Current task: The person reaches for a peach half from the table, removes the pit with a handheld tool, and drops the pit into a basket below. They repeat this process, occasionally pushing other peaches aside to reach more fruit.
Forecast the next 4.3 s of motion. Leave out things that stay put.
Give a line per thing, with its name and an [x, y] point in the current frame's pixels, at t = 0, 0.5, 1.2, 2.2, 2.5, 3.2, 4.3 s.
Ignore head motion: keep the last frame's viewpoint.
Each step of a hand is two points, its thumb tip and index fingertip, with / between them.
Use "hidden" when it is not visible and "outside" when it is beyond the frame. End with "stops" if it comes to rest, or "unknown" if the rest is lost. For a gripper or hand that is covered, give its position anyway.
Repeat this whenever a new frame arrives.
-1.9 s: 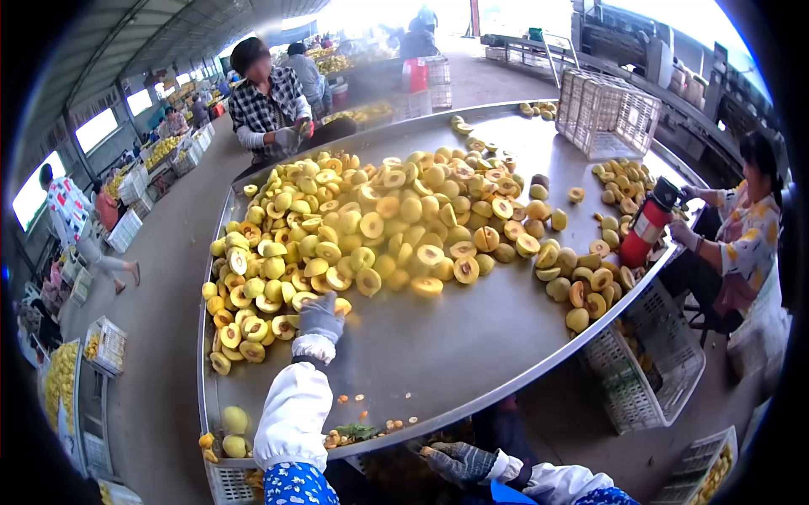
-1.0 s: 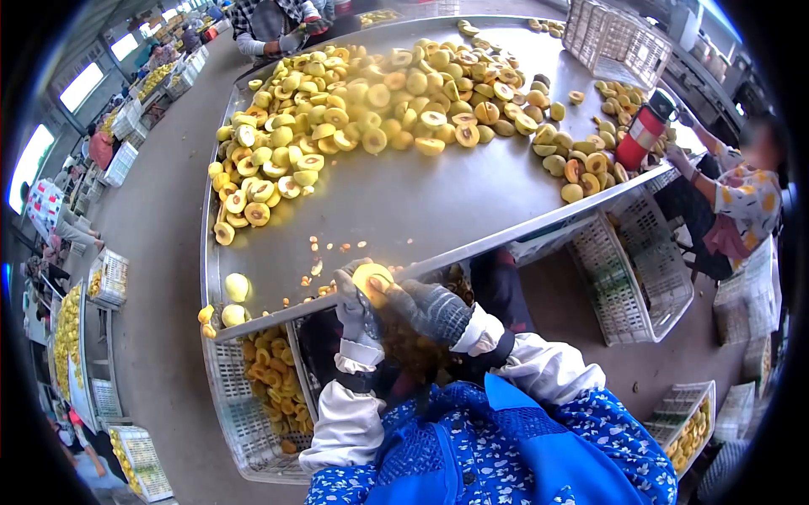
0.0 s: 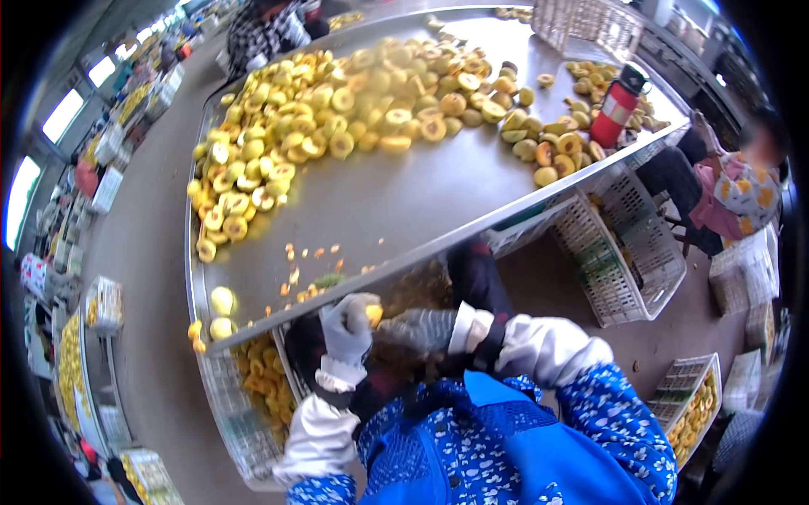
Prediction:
metal pitting tool: [380, 328] [394, 348] [441, 71] [394, 95] [377, 151] hidden [421, 116]
yellow peach half: [372, 313] [298, 337] hidden hidden hidden hidden hidden
bunch of peach halves: [377, 110] [377, 110] [377, 110] [396, 160] [390, 206] [388, 195] [371, 202]
left hand: [358, 301]/[370, 304] [288, 334]/[291, 331] [257, 186]/[249, 170] [374, 114]/[367, 111] [360, 169]/[356, 153] [328, 255]/[313, 235] [326, 259]/[311, 248]
right hand: [380, 329]/[386, 352] [389, 350]/[403, 364] [432, 76]/[432, 74] [397, 100]/[399, 99] [388, 158]/[382, 150] [396, 125]/[393, 123] [412, 134]/[414, 131]

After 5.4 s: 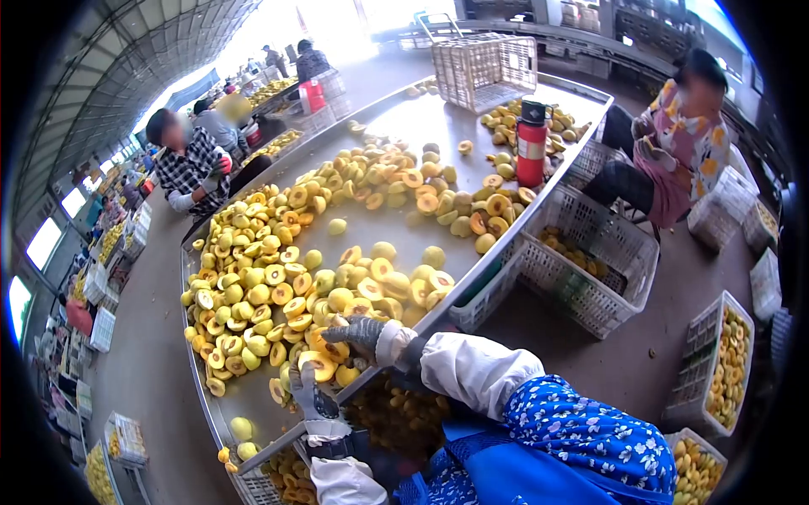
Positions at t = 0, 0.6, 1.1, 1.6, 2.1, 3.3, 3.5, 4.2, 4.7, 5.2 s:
metal pitting tool: [324, 335] [342, 369] [359, 398] [365, 408] [367, 408] [372, 408] [376, 411] [381, 416] [416, 407] [398, 409]
yellow peach half: [316, 366] [316, 390] [337, 402] [351, 406] [353, 405] [360, 406] [366, 409] [374, 405] [311, 446] hidden
left hand: [305, 363]/[303, 352] [279, 395]/[308, 372] [307, 402]/[328, 386] [322, 406]/[341, 394] [326, 410]/[344, 397] [338, 409]/[354, 400] [350, 401]/[362, 397] [342, 396]/[369, 395] [290, 439]/[297, 438] [372, 436]/[364, 442]
right hand: [326, 336]/[324, 335] [339, 333]/[334, 309] [367, 409]/[368, 395] [368, 414]/[380, 404] [372, 417]/[381, 407] [382, 418]/[388, 406] [380, 418]/[388, 412] [381, 418]/[389, 425] [410, 397]/[408, 419] [401, 410]/[405, 422]

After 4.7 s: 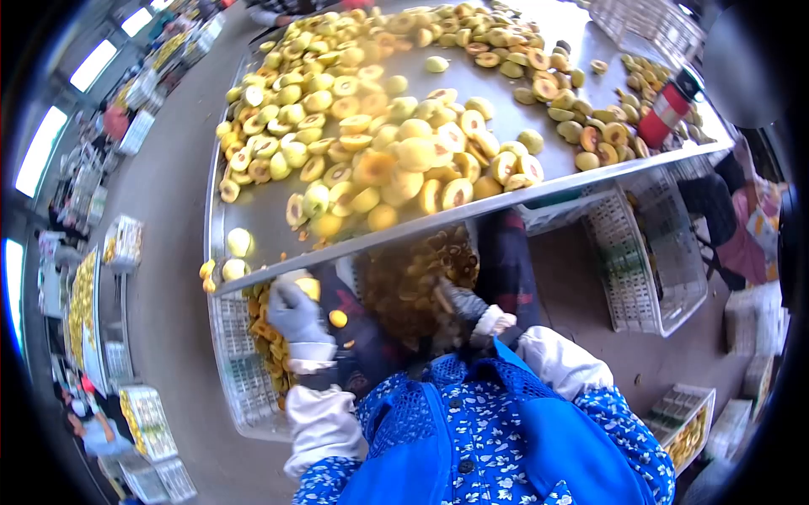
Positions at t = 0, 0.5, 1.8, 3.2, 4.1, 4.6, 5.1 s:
metal pitting tool: [441, 292] [420, 284] [376, 253] [391, 265] [403, 274] [403, 270] [408, 267]
yellow peach half: hidden hidden [359, 249] [384, 254] [396, 260] stops
left hand: [286, 273]/[294, 274] [379, 304]/[367, 307] [325, 242]/[347, 226] [362, 255]/[368, 244] [370, 242]/[384, 243] [364, 248]/[374, 239] [366, 246]/[374, 241]
right hand: [442, 277]/[425, 300] [424, 287]/[419, 302] [391, 267]/[401, 260] [396, 284]/[396, 280] [405, 280]/[416, 282] [407, 275]/[416, 277] [412, 268]/[414, 283]

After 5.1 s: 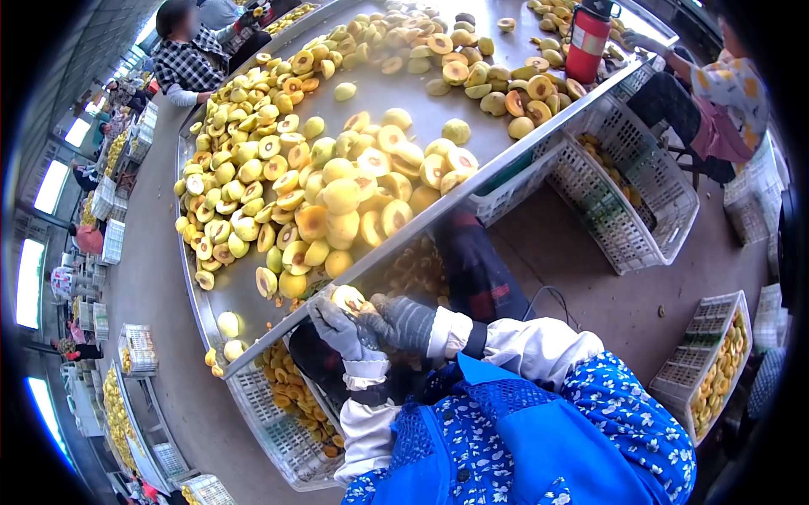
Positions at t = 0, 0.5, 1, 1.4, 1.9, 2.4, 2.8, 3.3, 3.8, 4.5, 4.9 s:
metal pitting tool: [362, 309] [371, 312] [378, 323] [377, 320] [365, 341] [352, 364] [383, 326] [369, 333] [337, 328] [354, 322] [359, 322]
yellow peach half: [349, 300] [360, 299] [364, 309] [364, 305] [345, 327] [328, 348] hidden hidden hidden hidden hidden
yellow peach half: [265, 282] [265, 282] [265, 282] [265, 282] [265, 282] [265, 282] [265, 282] [262, 280] [297, 315] [343, 318] [349, 315]
left hand: [321, 300]/[329, 292] [335, 295]/[348, 292] [343, 299]/[356, 300] [336, 289]/[355, 292] [379, 323]/[385, 328] [297, 339]/[320, 334] [247, 301]/[222, 296] [263, 281]/[249, 272] [269, 323]/[293, 310] [308, 315]/[327, 306] [309, 314]/[331, 303]
right hand: [362, 310]/[374, 320] [370, 315]/[380, 336] [372, 328]/[384, 341] [374, 308]/[359, 324] [398, 345]/[399, 353] [362, 371]/[357, 365] [377, 328]/[387, 332] [375, 337]/[380, 335] [345, 336]/[353, 336] [357, 328]/[362, 312] [361, 333]/[366, 321]

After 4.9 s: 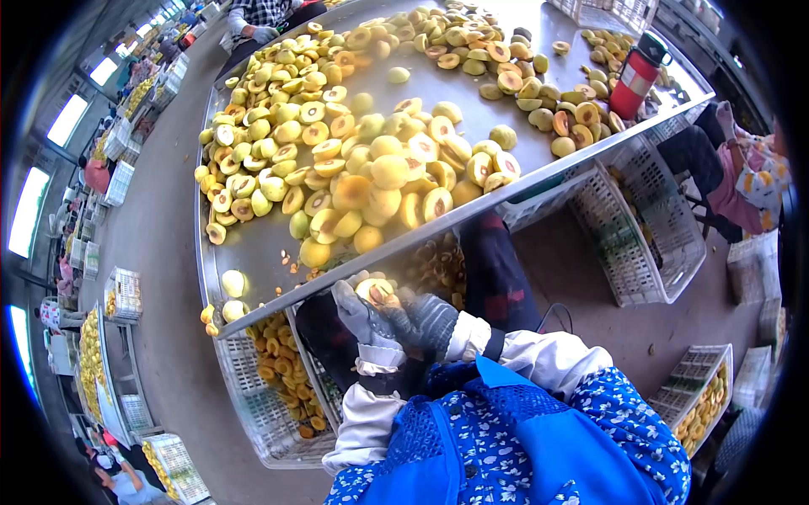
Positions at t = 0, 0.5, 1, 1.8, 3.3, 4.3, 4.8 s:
metal pitting tool: [387, 300] [392, 300] [399, 303] [402, 309] [406, 307] [376, 274] [382, 296]
yellow peach half: [375, 293] [383, 291] [389, 290] [406, 294] hidden hidden hidden
yellow peach half: [315, 252] [315, 252] [315, 252] [315, 252] hidden [363, 289] [365, 289]
left hand: [336, 284]/[360, 277] [347, 273]/[370, 275] [357, 271]/[377, 275] [392, 266]/[408, 282] [331, 253]/[301, 231] [334, 279]/[357, 269] [333, 286]/[358, 272]
right hand: [389, 312]/[392, 301] [395, 307]/[394, 310] [398, 314]/[404, 314] [409, 310]/[403, 327] [405, 308]/[410, 319] [374, 284]/[371, 272] [385, 311]/[383, 301]

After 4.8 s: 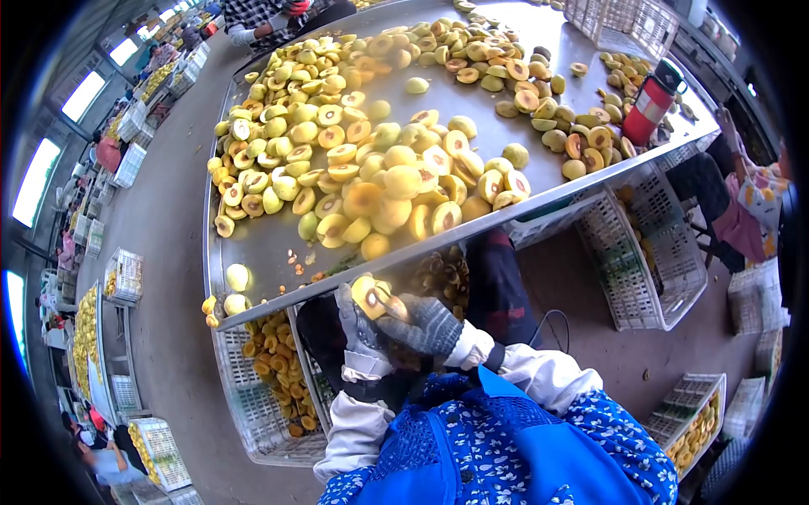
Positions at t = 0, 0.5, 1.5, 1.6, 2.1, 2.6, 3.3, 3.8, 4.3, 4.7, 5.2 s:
metal pitting tool: [386, 303] [394, 307] [405, 323] [407, 326] [413, 321] [403, 305] [379, 297] [390, 304] [400, 311] [402, 303] [407, 315]
yellow peach half: [369, 295] [381, 300] [394, 303] [392, 298] hidden hidden hidden hidden hidden hidden hidden
yellow peach half: [332, 230] [332, 230] [332, 230] [332, 230] [332, 230] [315, 238] [365, 286] [374, 292] [386, 304] [390, 299] [392, 309]
left hand: [338, 289]/[363, 278] [356, 293]/[373, 281] [364, 290]/[395, 287] [362, 283]/[398, 283] [321, 244]/[309, 213] [316, 233]/[307, 223] [331, 276]/[359, 266] [341, 285]/[361, 277] [357, 277]/[384, 287] [368, 295]/[378, 281] [361, 293]/[389, 289]
right hand: [388, 319]/[386, 309] [397, 325]/[401, 314] [412, 315]/[425, 351] [414, 315]/[417, 350] [409, 312]/[416, 337] [403, 310]/[402, 318] [383, 308]/[390, 301] [395, 323]/[383, 303] [398, 318]/[410, 314] [404, 311]/[405, 309] [404, 321]/[416, 317]

